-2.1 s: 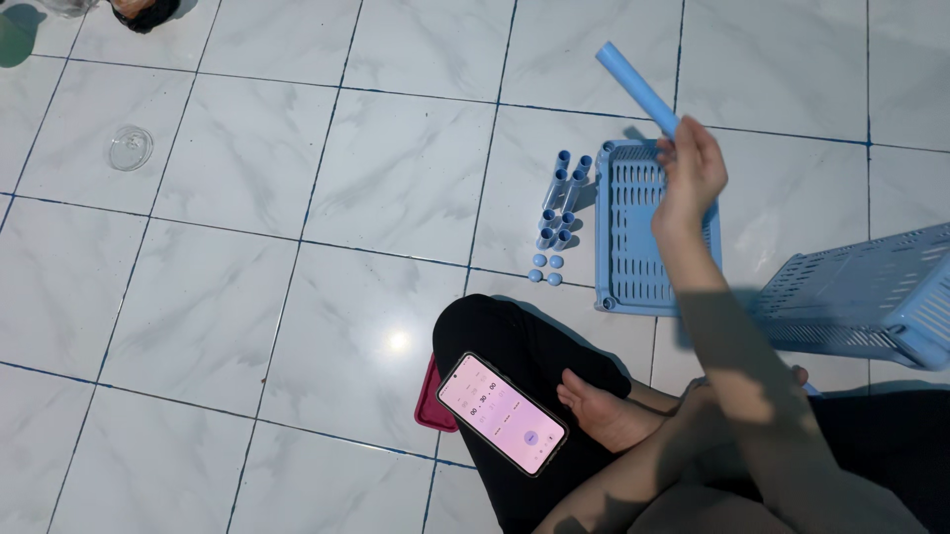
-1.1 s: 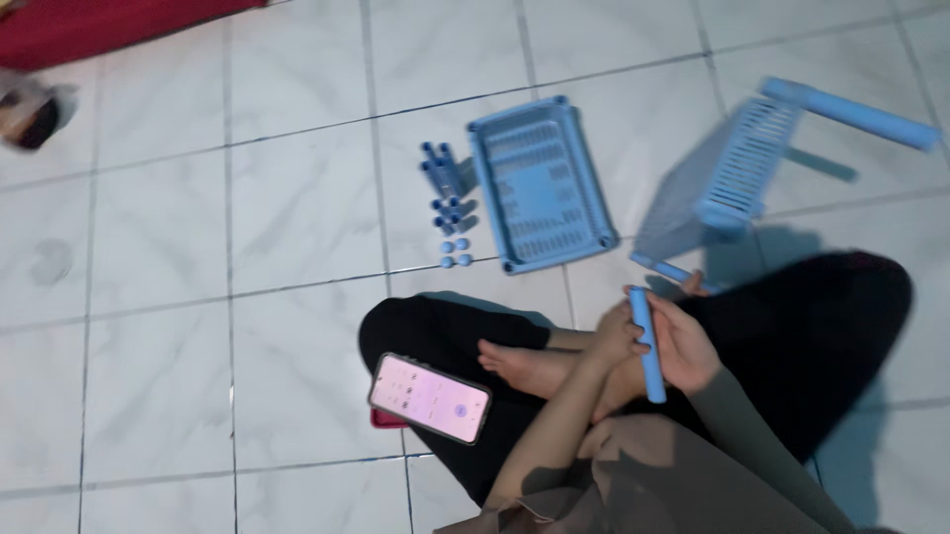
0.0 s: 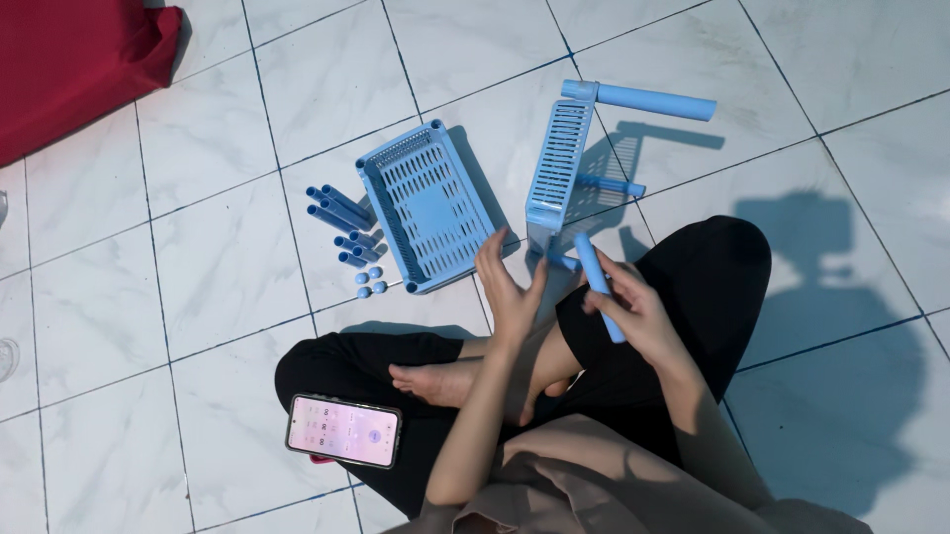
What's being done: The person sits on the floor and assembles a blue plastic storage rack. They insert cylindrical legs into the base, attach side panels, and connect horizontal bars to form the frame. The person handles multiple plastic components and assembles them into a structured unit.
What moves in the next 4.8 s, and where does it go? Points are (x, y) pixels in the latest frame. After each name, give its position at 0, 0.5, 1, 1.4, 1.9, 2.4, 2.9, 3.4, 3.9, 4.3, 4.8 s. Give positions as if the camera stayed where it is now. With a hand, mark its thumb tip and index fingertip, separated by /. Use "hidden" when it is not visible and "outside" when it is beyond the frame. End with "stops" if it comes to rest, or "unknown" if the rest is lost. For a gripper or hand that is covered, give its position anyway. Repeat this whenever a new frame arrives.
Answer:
long blue plastic tube: (600, 286) (585, 262) (601, 238) (599, 236) (614, 248) (614, 256) (612, 258) (593, 243) (611, 244) (630, 236) (616, 202)
blue basket tray with legs: (558, 171) (554, 174) (565, 172) (560, 169) (564, 173) (563, 174) (559, 176) (543, 170) (556, 171) (567, 167) (556, 148)
left hand: (543, 261)/(504, 229) (557, 222)/(526, 166) (552, 215)/(532, 170) (548, 219)/(531, 169) (549, 218)/(535, 172) (551, 220)/(538, 179) (548, 219)/(529, 180) (532, 220)/(510, 180) (544, 218)/(522, 176) (559, 211)/(530, 176) (541, 195)/(510, 153)
right hand: (592, 297)/(590, 255) (587, 278)/(587, 254) (602, 251)/(602, 232) (597, 247)/(597, 228) (602, 232)/(587, 238) (639, 194)/(620, 193) (636, 197)/(628, 192) (585, 207)/(581, 215) (565, 225)/(562, 221) (565, 217)/(558, 198) (575, 216)/(574, 205)

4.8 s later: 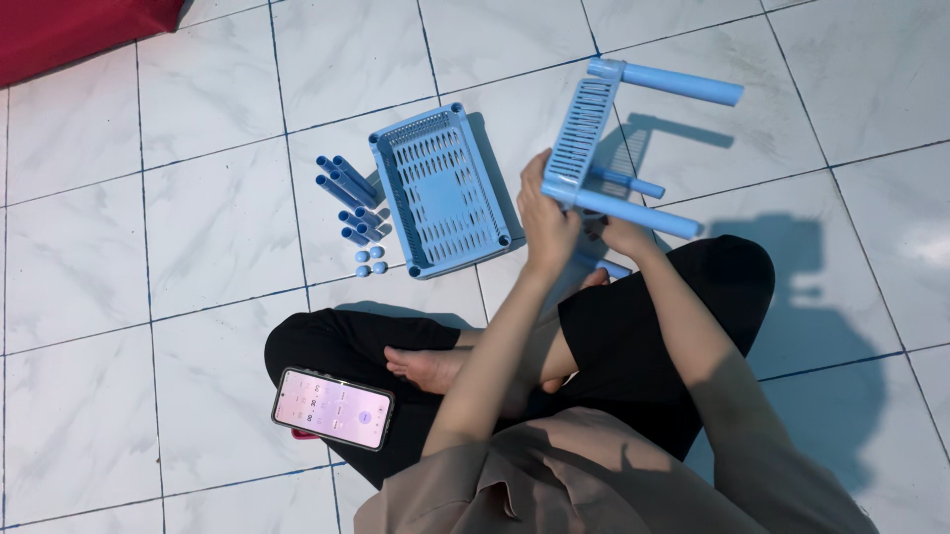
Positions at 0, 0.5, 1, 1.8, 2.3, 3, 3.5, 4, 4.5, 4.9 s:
long blue plastic tube: (635, 214) (574, 187) (540, 167) (503, 104) (497, 78) stops
blue basket tray with legs: (582, 151) (565, 141) (559, 145) (566, 146) (563, 148) (566, 154) (558, 153) stops
left hand: (568, 198)/(544, 151) (539, 170)/(518, 127) (526, 159)/(500, 119) (534, 192)/(496, 161) (542, 191)/(507, 160) (439, 230)/(433, 216) (433, 272)/(415, 259) (440, 263)/(415, 257) (424, 266)/(420, 260) (417, 265)/(412, 257)
right hand: (588, 222)/(587, 211) (595, 215)/(595, 220) (603, 226)/(601, 211) (599, 233)/(584, 227) (588, 240)/(578, 232) (579, 242)/(570, 234) (579, 238)/(580, 220) (509, 301)/(499, 283) (460, 275)/(452, 254) (451, 264)/(448, 251)

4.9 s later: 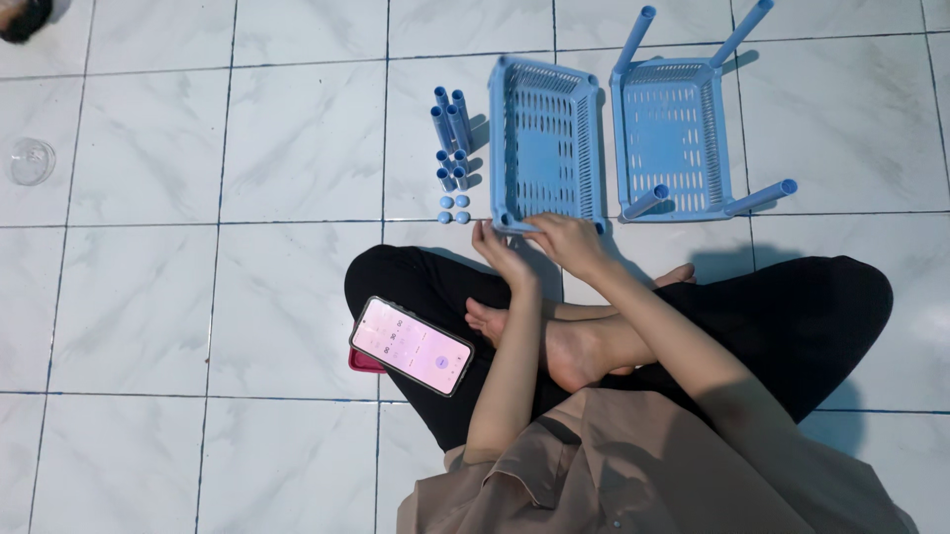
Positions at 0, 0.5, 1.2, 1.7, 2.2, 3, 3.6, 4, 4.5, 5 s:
blue slotted basket tray: (548, 145) (585, 124) (605, 142) (615, 147) (609, 148) (599, 147) (650, 212) (642, 213) (636, 205) (640, 204)
blue slotted basket tray: hidden (561, 122) (572, 142) (579, 146) (574, 147) (558, 147) (599, 207) (589, 207) (580, 200) (582, 200)
left hand: (490, 231)/(483, 221) (570, 221)/(536, 196) (596, 242)/(561, 218) (594, 247)/(561, 222) (587, 249)/(559, 226) (577, 233)/(540, 207) (612, 295)/(591, 246) (608, 297)/(586, 265) (595, 287)/(584, 262) (587, 287)/(598, 259)
right hand: (531, 236)/(531, 222) (577, 237)/(580, 207) (586, 240)/(594, 226) (583, 245)/(603, 230) (612, 240)/(602, 236) (574, 298)/(575, 258) (622, 266)/(622, 232) (622, 274)/(625, 226) (608, 290)/(618, 261) (630, 287)/(615, 247)

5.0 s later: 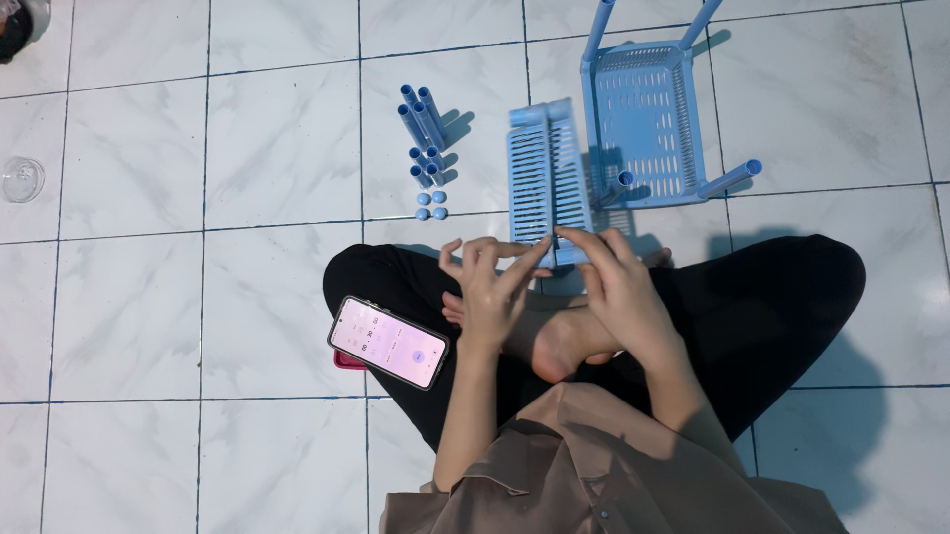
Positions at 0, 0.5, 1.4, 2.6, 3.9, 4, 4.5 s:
blue slotted basket tray: (566, 181) (571, 189) (568, 206) (562, 205) (570, 203) (567, 202) (555, 183)
blue slotted basket tray: (530, 184) (531, 190) (532, 208) (527, 205) (520, 201) (516, 199) (518, 181)
left hand: (544, 269)/(548, 240) (540, 269)/(542, 240) (541, 287)/(543, 262) (522, 283)/(528, 259) (502, 278)/(510, 260) (498, 276)/(505, 258) (518, 260)/(518, 236)
right hand: (584, 265)/(565, 228) (581, 275)/(572, 214) (547, 133)/(553, 122) (592, 230)/(593, 203) (551, 287)/(564, 272) (551, 287)/(564, 271) (542, 291)/(559, 237)

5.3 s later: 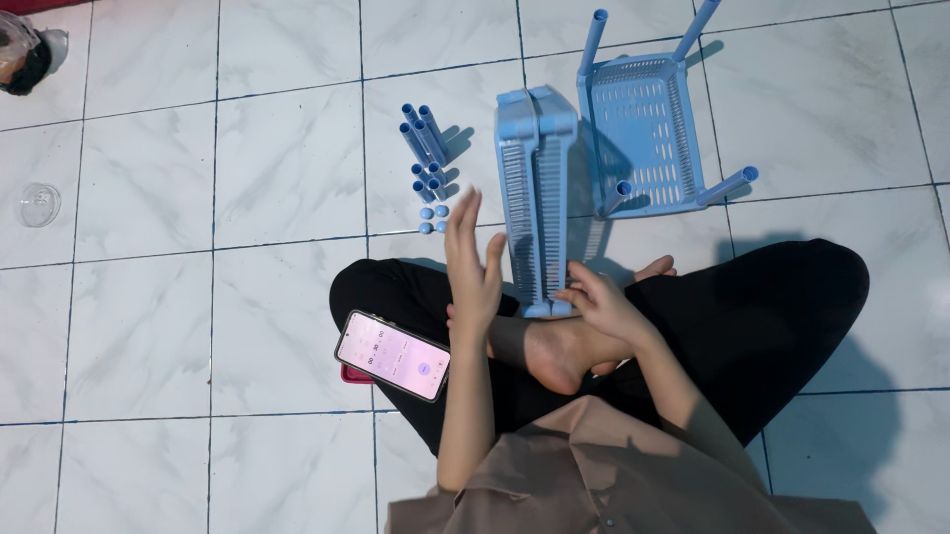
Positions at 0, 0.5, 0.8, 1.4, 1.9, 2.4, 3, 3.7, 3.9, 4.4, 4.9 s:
blue slotted basket tray: (554, 200) (559, 181) (555, 181) (541, 172) (541, 169) (562, 190) (552, 194) (570, 190) (587, 190) (639, 214) (762, 268)
blue slotted basket tray: (518, 202) (532, 180) (528, 181) (512, 173) (511, 172) (529, 190) (518, 197) (503, 190) (486, 197) (488, 203) (485, 235)
left hand: (505, 230)/(483, 194) (548, 295)/(528, 261) (546, 286)/(533, 263) (522, 272)/(521, 254) (525, 273)/(518, 255) (547, 299)/(506, 257) (537, 281)/(530, 256) (502, 262)/(498, 247) (487, 258)/(481, 247) (504, 271)/(487, 253) (537, 287)/(523, 268)
right hand: (564, 291)/(554, 268) (562, 243)/(552, 227) (556, 261)/(552, 235) (554, 272)/(558, 254) (560, 269)/(562, 254) (568, 214)/(566, 197) (561, 268)/(557, 222) (585, 270)/(587, 239) (602, 265)/(605, 239) (673, 303)/(681, 264) (838, 379)/(837, 361)

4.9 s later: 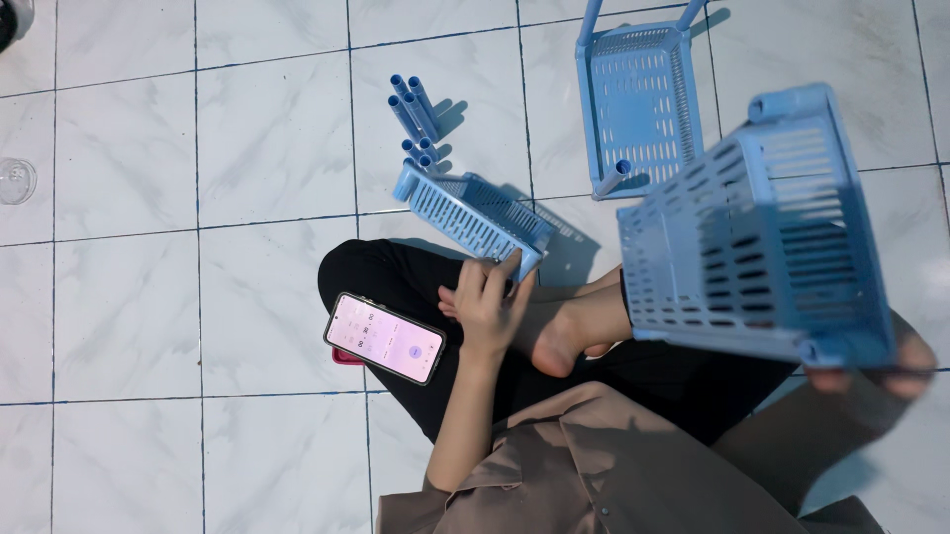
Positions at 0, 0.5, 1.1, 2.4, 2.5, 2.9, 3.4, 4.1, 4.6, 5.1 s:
long blue plastic tube: (591, 16) (591, 16) (591, 16) (591, 16) (591, 16) (591, 16) (591, 16) (591, 16) outside outside
blue basket tray with legs: (641, 108) (641, 108) (641, 108) (641, 108) (641, 108) (641, 108) (641, 108) (641, 108) (692, 106) (683, 83)
blue slotted basket tray: (757, 245) (804, 263) (818, 269) (802, 258) (796, 255) (773, 218) (665, 158) (762, 56) (835, 78) (781, 84)
blue slotted basket tray: (475, 217) (489, 236) (518, 205) (507, 136) stops
left hand: (530, 269)/(515, 251) (552, 281)/(543, 255) (571, 274)/(558, 253) (565, 229)/(543, 202) (584, 237)/(565, 211) (675, 332)/(653, 266) (644, 266)/(628, 241) (613, 204)/(586, 171) (651, 184)/(648, 160) (687, 183)/(679, 156)
right hand: (831, 354)/(830, 337) (885, 378)/(891, 354) (899, 387)/(908, 359) (853, 369)/(873, 333) (841, 355)/(868, 318) (757, 285)/(794, 257) (642, 339)/(659, 279) (753, 177)/(764, 172) (804, 209)/(828, 220) (756, 194)/(786, 179)

